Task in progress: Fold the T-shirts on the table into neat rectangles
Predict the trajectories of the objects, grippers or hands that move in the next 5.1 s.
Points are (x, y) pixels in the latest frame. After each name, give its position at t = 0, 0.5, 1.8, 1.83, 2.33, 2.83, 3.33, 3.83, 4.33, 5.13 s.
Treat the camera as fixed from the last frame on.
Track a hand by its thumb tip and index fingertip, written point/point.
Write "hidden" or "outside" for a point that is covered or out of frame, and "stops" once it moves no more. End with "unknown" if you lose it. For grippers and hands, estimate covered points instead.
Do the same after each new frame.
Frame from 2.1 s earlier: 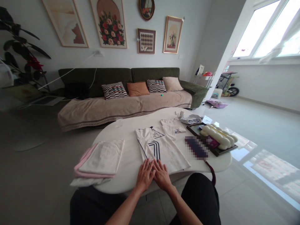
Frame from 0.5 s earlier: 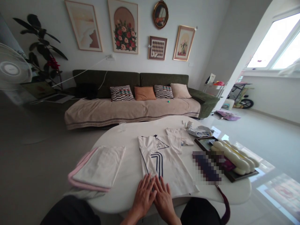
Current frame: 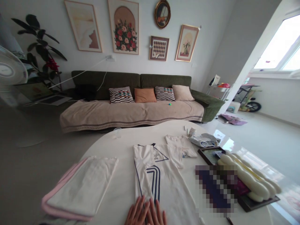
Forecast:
white number 7 T-shirt with navy trim: (162, 181) (162, 183) (159, 188) (159, 189) (158, 182) (151, 190) (150, 191) (149, 190) (147, 203) (146, 188)
left hand: (148, 222)/(149, 205) (147, 224)/(149, 204) (152, 176)/(150, 165) (152, 176)/(150, 165) (185, 172)/(183, 167) (145, 156)/(145, 155) (144, 165)/(143, 155) outside (130, 217)/(136, 210) (138, 171)/(136, 161)

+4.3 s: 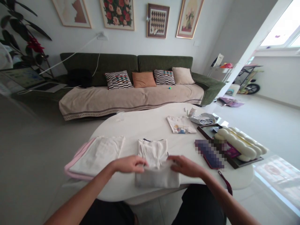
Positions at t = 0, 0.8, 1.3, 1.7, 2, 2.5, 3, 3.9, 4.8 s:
white number 7 T-shirt with navy trim: (156, 164) (152, 157) (153, 164) (155, 177) (156, 167) (156, 154) (155, 156) (159, 163) (178, 139)
left hand: (143, 172)/(148, 168) (144, 144)/(141, 137) (150, 163)/(150, 152) (140, 160)/(138, 152) (142, 152)/(140, 148) (144, 168)/(148, 165) (145, 163)/(147, 157) (143, 165)/(142, 160) (169, 133)/(172, 130)
right hand: (173, 167)/(167, 163) (164, 149)/(165, 141) (154, 163)/(155, 153) (166, 157)/(167, 150) (165, 146)/(167, 146) (176, 167)/(171, 160) (156, 178)/(155, 175) (172, 176)/(175, 173) (192, 131)/(191, 127)

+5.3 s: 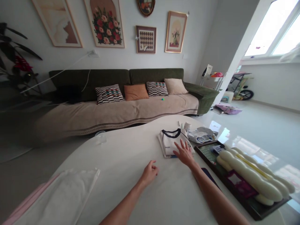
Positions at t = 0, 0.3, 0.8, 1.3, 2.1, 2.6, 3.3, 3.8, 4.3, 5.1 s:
white T-shirt with pink print: (66, 199) (66, 199) (67, 207) (70, 205) outside outside (105, 129) (132, 211) (136, 208) (143, 196)
left hand: (159, 169)/(156, 162) (99, 212)/(102, 198) (44, 220)/(56, 208) (81, 183)/(85, 179) outside unknown
right hand: (175, 152)/(176, 144) (172, 162)/(171, 153) (147, 220)/(147, 203) outside outside unknown

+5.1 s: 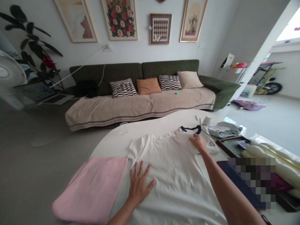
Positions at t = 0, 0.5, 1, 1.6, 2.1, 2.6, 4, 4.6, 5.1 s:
white T-shirt with pink print: (169, 178) (164, 180) (166, 181) (161, 180) (160, 179) (162, 184) (164, 183) (164, 188) (166, 192)
left hand: (154, 180)/(150, 165) (155, 182)/(149, 166) (136, 142)/(137, 137) (125, 137)/(125, 138) (128, 146)/(128, 148) (141, 194)/(145, 185) outside outside (145, 177)/(148, 170)
right hand: (193, 139)/(194, 139) (166, 168)/(169, 157) stops

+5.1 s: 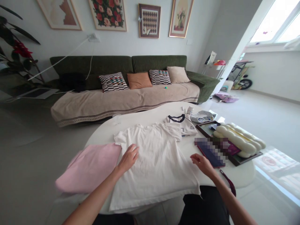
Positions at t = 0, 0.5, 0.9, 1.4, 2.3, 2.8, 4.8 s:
white T-shirt with pink print: (154, 164) (155, 160) (155, 159) (154, 157) (150, 160) (152, 161) (162, 161)
left hand: (136, 155)/(139, 150) (141, 151)/(138, 142) (140, 151)/(138, 142) (141, 151)/(138, 141) (141, 151)/(137, 141) (134, 143)/(132, 141) (170, 138)/(167, 131)

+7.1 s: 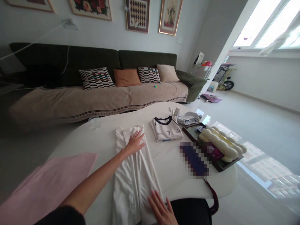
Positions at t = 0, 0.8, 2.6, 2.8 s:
left hand: (144, 146)/(143, 136) outside/(129, 218) unknown
right hand: (150, 216)/(147, 192) (156, 224)/(139, 213) (144, 156)/(141, 151) (146, 152)/(142, 150)

